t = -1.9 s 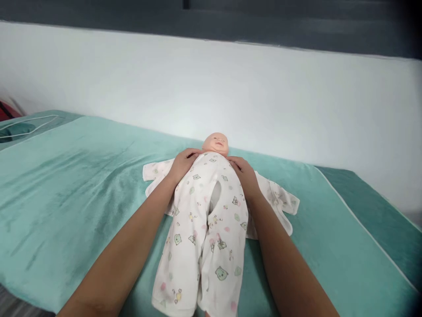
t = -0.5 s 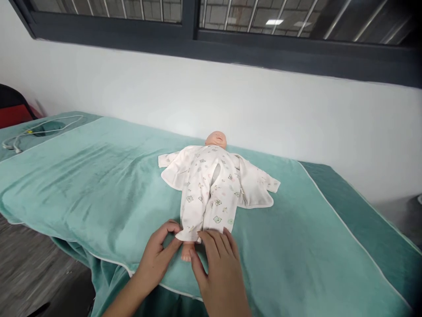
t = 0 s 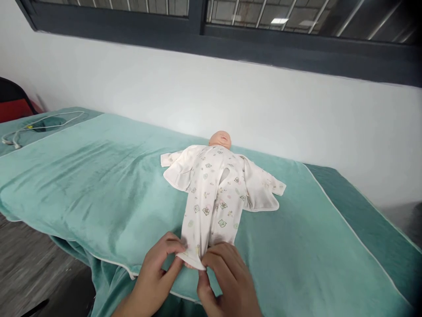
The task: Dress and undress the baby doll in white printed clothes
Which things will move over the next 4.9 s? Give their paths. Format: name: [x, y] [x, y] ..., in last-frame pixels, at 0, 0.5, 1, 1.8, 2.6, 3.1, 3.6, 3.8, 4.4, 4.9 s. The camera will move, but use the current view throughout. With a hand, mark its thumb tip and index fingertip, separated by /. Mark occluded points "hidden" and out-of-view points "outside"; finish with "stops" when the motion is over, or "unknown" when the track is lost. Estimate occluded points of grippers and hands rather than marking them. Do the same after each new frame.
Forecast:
left hand: [181, 251]/[185, 254] [180, 251]/[189, 245] [225, 255]/[233, 250] [192, 231]/[201, 228] [208, 182]/[209, 165] [207, 183]/[205, 169] [204, 189]/[205, 185] [195, 193]/[195, 196] [170, 176]/[169, 171] [174, 173]/[170, 171]
right hand: [205, 263]/[197, 266] [231, 259]/[231, 244] [238, 256]/[234, 252] [243, 256]/[239, 255] [230, 206]/[226, 198] [229, 207]/[224, 202] [235, 210]/[227, 209] [236, 211]/[228, 213] [268, 195]/[271, 192] [268, 179]/[268, 188]

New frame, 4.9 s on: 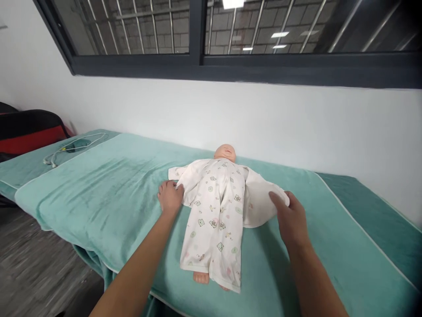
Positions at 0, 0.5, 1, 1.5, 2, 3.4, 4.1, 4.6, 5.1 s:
white printed baby shirt: [249, 192] [228, 184] [227, 184] [223, 179] [228, 178] [228, 178] [222, 182] [224, 179] [224, 177]
left hand: [179, 185]/[177, 184] [179, 185]/[177, 186] [175, 182]/[174, 183] [176, 180]/[174, 179] [176, 161]/[173, 160] [197, 202]/[198, 194] [189, 196]/[192, 192] [225, 158]/[228, 161] [223, 157]/[223, 160]
right hand: [269, 191]/[271, 200] [231, 209]/[231, 199] [234, 208]/[238, 217] [230, 167]/[228, 161] [230, 171]/[229, 162] [231, 171]/[229, 163] [233, 166]/[232, 163] [228, 162]/[231, 166] [227, 159]/[225, 159]

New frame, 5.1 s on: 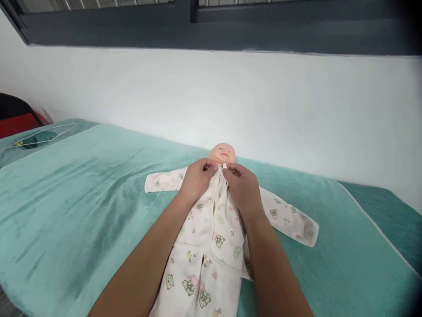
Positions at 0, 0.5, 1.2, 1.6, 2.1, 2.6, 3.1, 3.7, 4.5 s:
left hand: [218, 166]/[218, 169] [216, 166]/[218, 168] [208, 173]/[221, 169] [210, 173]/[221, 168] [206, 177]/[220, 176] [215, 183]/[221, 184] [216, 184]/[221, 183] [217, 185]/[219, 186] [217, 187]/[220, 186]
right hand: [225, 170]/[222, 168] [221, 170]/[220, 170] [228, 175]/[224, 172] [231, 180]/[219, 176] [225, 196]/[221, 181] [218, 191]/[226, 192] [229, 187]/[229, 192] [227, 186]/[223, 189] [227, 185]/[223, 186]

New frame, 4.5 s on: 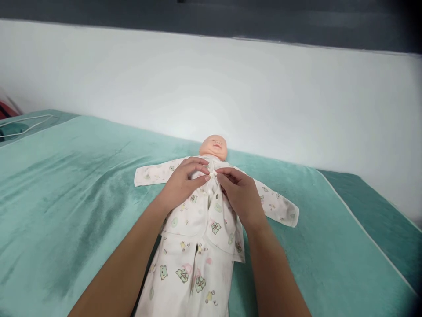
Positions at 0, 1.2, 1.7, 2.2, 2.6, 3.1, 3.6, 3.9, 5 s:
left hand: [209, 176]/[211, 175] [209, 172]/[210, 175] [209, 172]/[212, 175] [209, 174]/[214, 177] [206, 177]/[218, 175] stops
right hand: [218, 174]/[214, 175] [218, 174]/[215, 172] [219, 174]/[216, 172] [214, 179]/[214, 173] [214, 179]/[214, 173] [213, 180]/[214, 175] [212, 182]/[218, 182] [213, 183]/[212, 184] [218, 176]/[218, 179]

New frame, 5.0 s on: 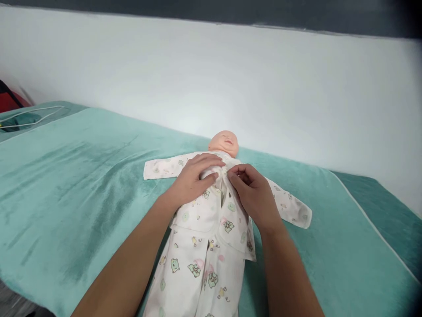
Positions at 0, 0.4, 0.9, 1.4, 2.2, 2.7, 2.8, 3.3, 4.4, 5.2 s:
left hand: [215, 174]/[229, 167] [214, 171]/[223, 172] [221, 195]/[219, 195] [228, 194]/[228, 195] [223, 196]/[219, 197] [225, 190]/[222, 192] [224, 191]/[221, 192] [225, 192]/[222, 191] [215, 187]/[216, 189] [183, 165]/[190, 160]
right hand: [231, 173]/[231, 176] [219, 198]/[236, 205] [237, 198]/[237, 203] [230, 188]/[234, 199] [223, 188]/[226, 199] [227, 187]/[228, 197] [227, 187]/[228, 197] [226, 186]/[228, 195] [243, 179]/[242, 183] [228, 171]/[225, 153]

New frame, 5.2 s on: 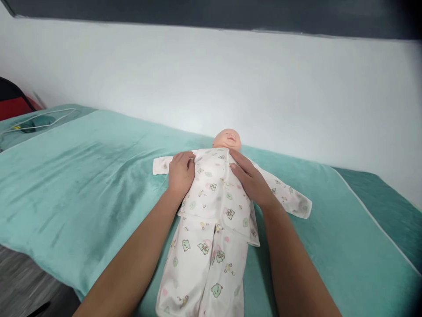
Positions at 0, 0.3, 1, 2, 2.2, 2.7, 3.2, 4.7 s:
white printed baby pants: [208, 255] [208, 255] [208, 255] [208, 255] [208, 255] [208, 255] [208, 255] [214, 242]
white printed baby shirt: [220, 187] [219, 185] [222, 186] [221, 185] [221, 184] [222, 186] [219, 189] [228, 181]
left hand: [189, 161]/[196, 157] [169, 173]/[170, 159] [150, 166]/[155, 151] [153, 165]/[157, 156] [154, 164]/[157, 156] [151, 168]/[151, 153] [186, 186]/[189, 184] [188, 307]/[193, 275]
right hand: [232, 164]/[229, 149] [243, 170]/[241, 156] [305, 205]/[307, 198] [310, 196]/[313, 183] [313, 194]/[315, 178] [318, 207]/[316, 196] [250, 200]/[246, 200] outside/[238, 307]

